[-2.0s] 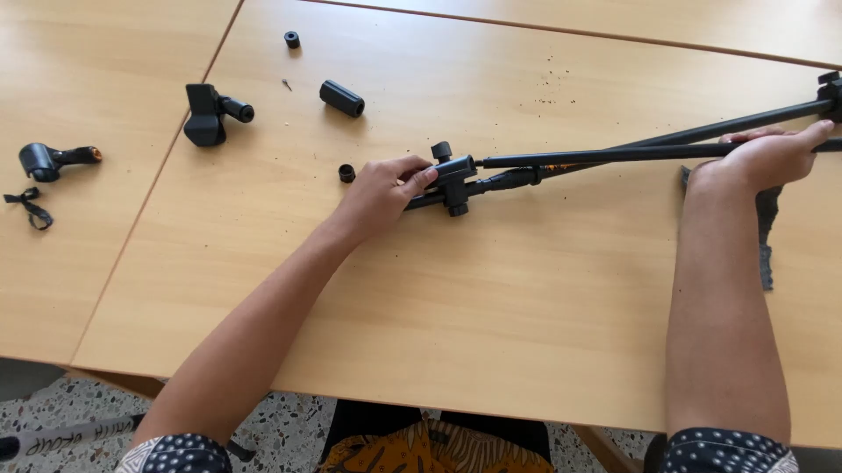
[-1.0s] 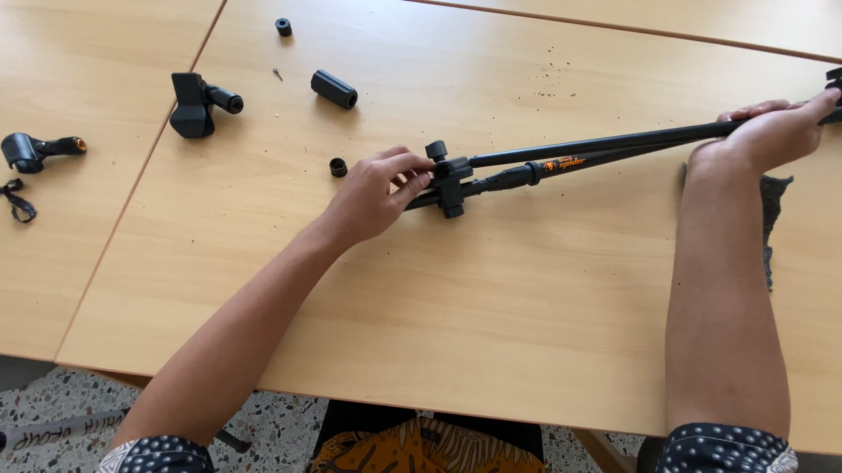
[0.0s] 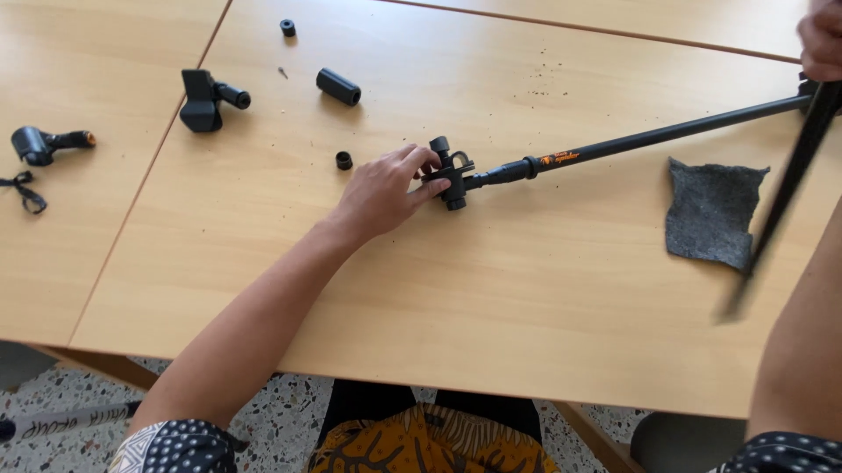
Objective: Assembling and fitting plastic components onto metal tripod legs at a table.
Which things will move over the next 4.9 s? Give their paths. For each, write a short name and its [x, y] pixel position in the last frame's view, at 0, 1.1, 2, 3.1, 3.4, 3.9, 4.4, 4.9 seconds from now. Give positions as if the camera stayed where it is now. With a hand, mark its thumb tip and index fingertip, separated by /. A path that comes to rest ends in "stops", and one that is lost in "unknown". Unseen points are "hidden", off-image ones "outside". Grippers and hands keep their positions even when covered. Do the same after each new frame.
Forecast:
black boom rod with thick end grip: hidden [588, 127] [546, 127] [611, 144] [501, 119] [216, 135] [182, 172] [185, 180]
black tripod stand pole with swivel clamp and orange logo: [566, 158] [571, 159] [571, 174] [570, 163] [570, 163] [570, 163] [571, 159] [573, 156]
left hand: [444, 183]/[435, 168] [453, 187]/[441, 142] [435, 191]/[437, 170] [420, 187]/[398, 88] [410, 185]/[394, 121] [171, 146]/[147, 161] [241, 171]/[198, 179] [251, 179]/[210, 184]

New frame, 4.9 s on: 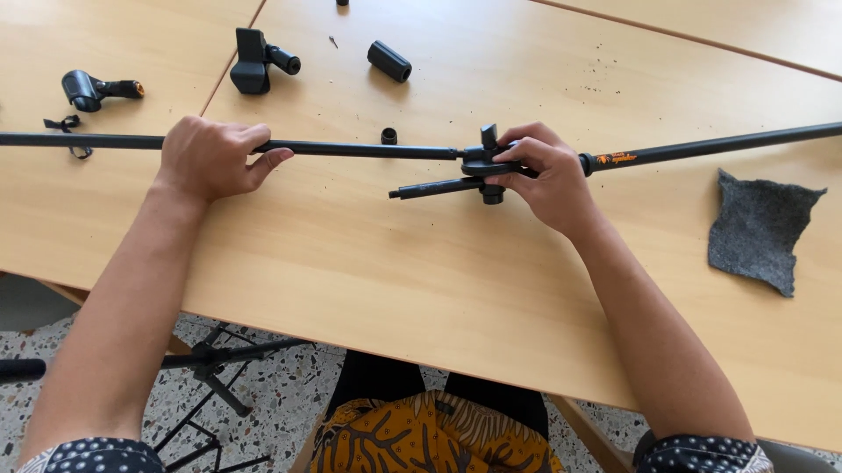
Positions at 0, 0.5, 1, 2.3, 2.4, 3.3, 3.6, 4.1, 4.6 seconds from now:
black boom rod with thick end grip: [224, 145] [231, 142] [238, 142] [516, 151] [549, 157] [569, 151] [569, 172] [552, 171] [541, 170]
black tripod stand pole with swivel clamp and orange logo: [621, 159] [635, 155] [630, 158] [649, 157] [659, 159] [635, 151] [583, 153] [573, 145] [587, 150]
left hand: [288, 151]/[247, 152] [288, 147]/[254, 145] [302, 149]/[268, 145] [389, 156]/[383, 127] [363, 153]/[355, 133] [363, 142]/[352, 148] [379, 158]/[371, 160] [366, 161]/[365, 146] [360, 178]/[350, 175]
right hand: [493, 177]/[499, 163] [502, 173]/[510, 153] [495, 182]/[505, 163] [739, 179]/[737, 164] [755, 185]/[748, 169] [561, 189]/[558, 144] [476, 196]/[477, 152] [489, 183]/[493, 142] [508, 181]/[508, 156]

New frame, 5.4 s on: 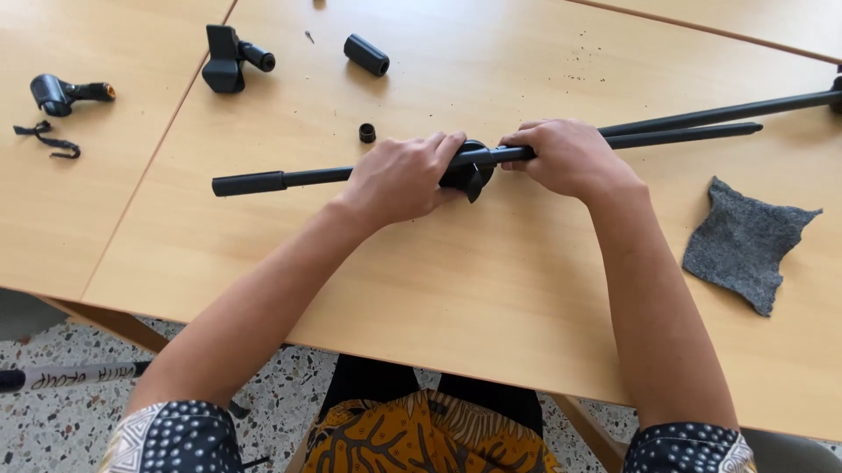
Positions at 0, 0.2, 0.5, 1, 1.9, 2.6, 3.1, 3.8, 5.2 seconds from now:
black tripod stand pole with swivel clamp and orange logo: [585, 135] [584, 135] [587, 141] [579, 146] [583, 153] [592, 157] stops
left hand: [456, 195]/[459, 134] [451, 184]/[452, 133] [458, 175]/[445, 163] [451, 182]/[443, 155] [451, 174]/[450, 158] [453, 174]/[438, 166] [447, 181]/[431, 176] [448, 176]/[427, 181] [448, 172]/[430, 177]
right hand: [506, 168]/[500, 150] [503, 168]/[499, 147] [476, 183]/[458, 120] [456, 151]/[460, 139] [448, 154]/[470, 145] [467, 195]/[454, 141] [468, 202]/[451, 154] [458, 187]/[456, 151] [446, 168]/[459, 142]

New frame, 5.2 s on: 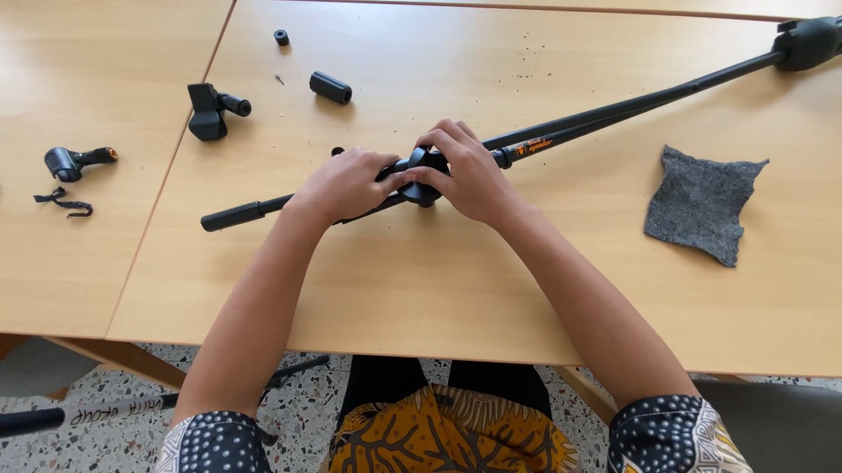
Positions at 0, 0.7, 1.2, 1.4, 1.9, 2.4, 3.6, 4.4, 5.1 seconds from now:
black boom rod with thick end grip: [460, 152] [460, 153] [455, 154] [454, 157] [453, 155] [459, 152] [452, 143] [463, 127] [467, 126]
black tripod stand pole with swivel clamp and orange logo: [539, 145] [540, 148] [540, 148] [542, 150] [540, 147] [540, 145] [527, 137] [539, 124] [543, 123]
black cylindrical plastic sleeve: [330, 88] [330, 88] [330, 88] [330, 88] [330, 88] [330, 88] [337, 126] stops
left hand: [409, 178]/[397, 185] [406, 175]/[388, 181] [411, 177]/[401, 167] [410, 178]/[405, 166] [410, 174]/[407, 167] [350, 127]/[341, 118] [312, 112]/[325, 109] [312, 117]/[327, 116] [316, 121]/[301, 131]
right hand: [408, 175]/[417, 150] [406, 179]/[419, 143] [404, 181]/[423, 150] [401, 182]/[422, 154] [403, 175]/[420, 150] [405, 166]/[425, 141] [406, 179]/[428, 143] [430, 153]/[449, 142] [432, 155]/[454, 140]

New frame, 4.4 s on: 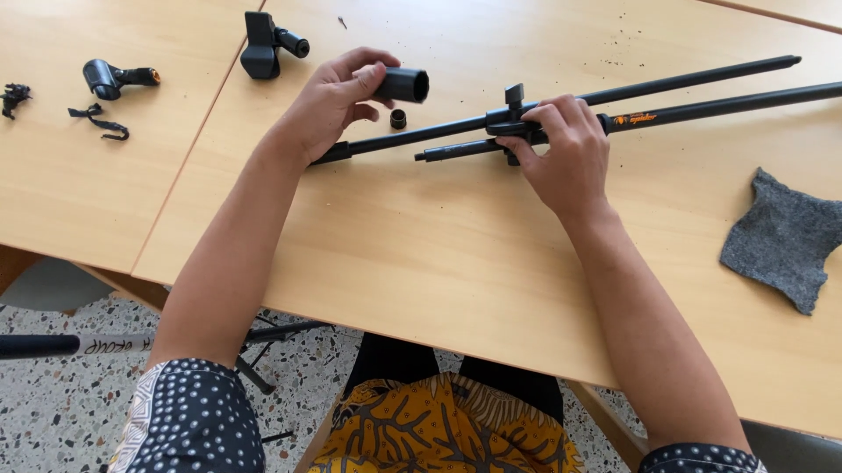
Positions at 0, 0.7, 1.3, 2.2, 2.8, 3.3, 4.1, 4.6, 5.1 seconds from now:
black cylindrical plastic sleeve: [400, 84] [400, 84] [338, 71] [378, 121] [406, 149] [469, 145] [484, 141] [469, 144] [451, 147]
left hand: [384, 68]/[398, 70] [385, 74]/[365, 82] [321, 60]/[311, 62] [357, 125]/[364, 101] [392, 165]/[387, 139] [461, 159]/[451, 139] [478, 157]/[464, 134] [452, 161]/[436, 136] [437, 165]/[422, 139]
right hand: [500, 131]/[526, 122] [502, 134]/[531, 120] [506, 136]/[533, 119] [480, 148]/[483, 140] [479, 148]/[489, 139] [563, 130]/[551, 108] [534, 124]/[533, 105] stops

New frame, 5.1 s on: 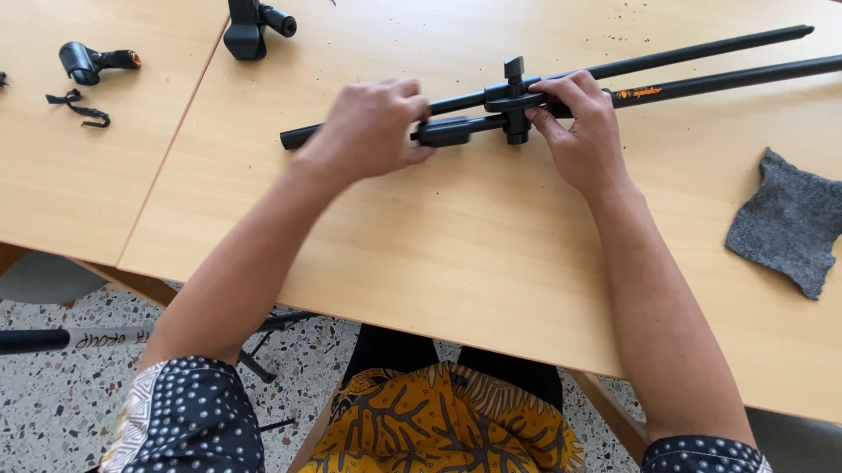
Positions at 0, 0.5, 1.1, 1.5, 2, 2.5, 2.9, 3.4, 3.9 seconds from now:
black tripod stand pole with swivel clamp and orange logo: [643, 93] [637, 94] [638, 91] [638, 91] [643, 89] [650, 87] [648, 89] [641, 96] [663, 93]
black cylindrical plastic sleeve: [443, 133] [251, 148] [254, 136] [252, 137] [255, 131] [267, 111] [274, 111] [306, 7] [670, 42]
left hand: [429, 152]/[414, 125] [237, 166]/[236, 145] [244, 159]/[243, 138] [243, 160]/[237, 143] [247, 152]/[239, 127] [259, 127]/[251, 94] [263, 124]/[258, 97] [301, 39]/[289, 9] [665, 58]/[697, 22]
right hand: [529, 111]/[532, 88] [529, 109]/[529, 89] [527, 108]/[528, 88] [527, 106]/[527, 88] [531, 121]/[553, 66] [526, 111]/[555, 56] [525, 113]/[555, 59] [524, 123]/[549, 61] [625, 73]/[661, 40]

